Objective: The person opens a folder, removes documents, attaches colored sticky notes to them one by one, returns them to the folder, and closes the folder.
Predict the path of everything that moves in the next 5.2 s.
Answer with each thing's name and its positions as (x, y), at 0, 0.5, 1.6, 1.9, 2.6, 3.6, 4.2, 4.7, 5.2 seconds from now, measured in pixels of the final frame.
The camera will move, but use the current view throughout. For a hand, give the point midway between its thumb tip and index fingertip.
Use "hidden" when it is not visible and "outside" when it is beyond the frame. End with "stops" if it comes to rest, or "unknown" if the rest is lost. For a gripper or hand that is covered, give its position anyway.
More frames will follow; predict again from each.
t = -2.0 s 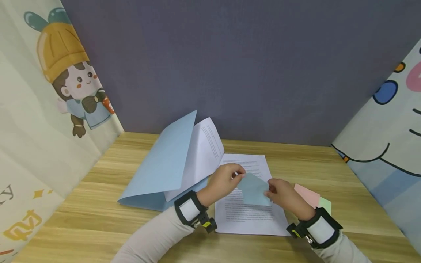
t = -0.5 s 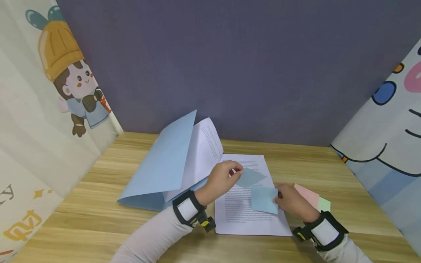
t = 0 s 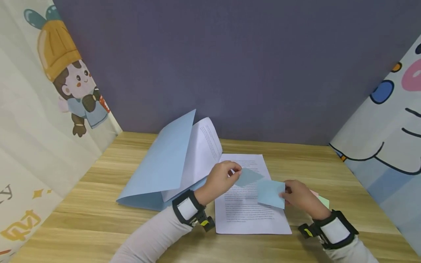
single blue sticky note: (248, 177) (243, 174) (242, 175) (241, 173) (246, 171) (238, 200) (237, 201) (237, 210) (235, 214)
blue sticky note pad: (271, 194) (291, 189) (296, 195) (288, 215) stops
left hand: (245, 173) (240, 172) (238, 172) (239, 172) (241, 172) (239, 203) (229, 196) (225, 202) (228, 211)
right hand: (285, 198) (307, 194) (308, 192) (293, 187) (262, 177) (248, 191) (251, 193) (247, 202) (245, 206)

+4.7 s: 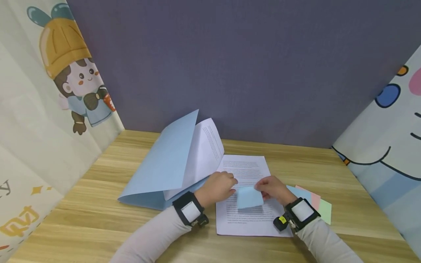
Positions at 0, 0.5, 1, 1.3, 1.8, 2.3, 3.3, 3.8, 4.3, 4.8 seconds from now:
single blue sticky note: (249, 197) (247, 201) (249, 204) (249, 203) (249, 203) (246, 203) (245, 205) (249, 204) stops
left hand: (238, 190) (240, 198) (241, 204) (239, 205) (239, 206) (237, 206) (238, 207) (237, 206) (236, 206) (236, 196)
right hand: (257, 189) (255, 193) (256, 195) (256, 196) (258, 193) (253, 202) (247, 203) (258, 203) stops

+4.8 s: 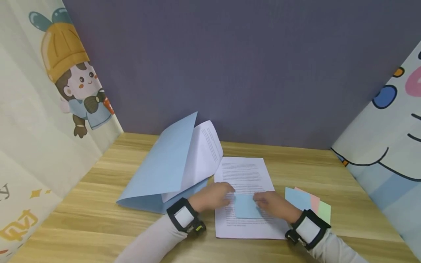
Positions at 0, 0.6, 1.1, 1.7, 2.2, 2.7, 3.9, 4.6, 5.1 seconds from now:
left hand: (234, 198) (203, 171) (170, 178) (161, 178) (173, 178) (196, 174) (211, 183) (213, 188) (216, 189)
right hand: (258, 202) (270, 194) (274, 193) (276, 192) (276, 193) (274, 192) (278, 188) (277, 194) (277, 197)

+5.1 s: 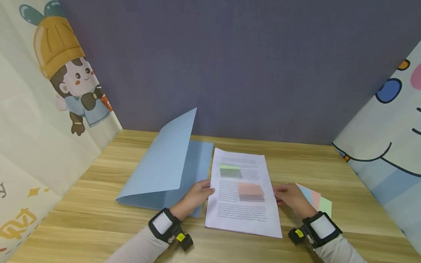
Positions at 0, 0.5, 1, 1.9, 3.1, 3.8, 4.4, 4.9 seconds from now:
printed white document stack: (242, 191) (242, 193) (243, 193) (245, 195) (243, 195) (243, 195) (245, 196) (252, 194)
light blue folder: (168, 168) (168, 168) (168, 168) (168, 168) (171, 169) (174, 175) (168, 176) (169, 176)
left hand: (216, 186) (215, 186) (215, 188) (216, 188) (184, 167) (181, 156) (156, 150) (161, 153)
right hand: (278, 194) (277, 194) (276, 195) (275, 189) (276, 188) (276, 189) (278, 189) (286, 189)

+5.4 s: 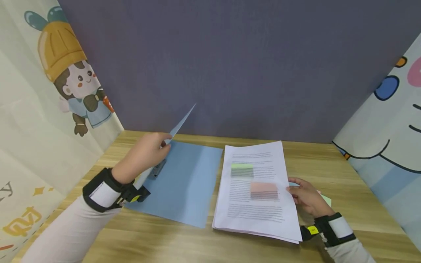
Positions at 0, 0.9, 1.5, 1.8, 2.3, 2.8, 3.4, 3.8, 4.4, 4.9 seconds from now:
printed white document stack: (256, 190) (252, 190) (250, 191) (249, 190) stops
light blue folder: (175, 175) (192, 174) (203, 173) (200, 174) (192, 174) (190, 175) (189, 177) (189, 180) (192, 183) (194, 182)
left hand: (172, 142) (190, 134) (193, 134) (184, 133) (158, 136) (145, 143) (132, 157) (128, 165) (144, 177) (172, 179)
right hand: (290, 185) (286, 185) (283, 186) (281, 184) (279, 183) (275, 185) stops

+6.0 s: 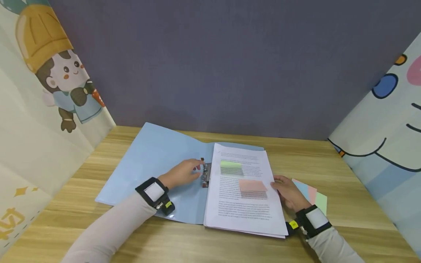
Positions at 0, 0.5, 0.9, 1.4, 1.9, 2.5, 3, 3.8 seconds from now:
left hand: (204, 170) (205, 166) (206, 161) (207, 158) (207, 155) (208, 153) (211, 152) (213, 153)

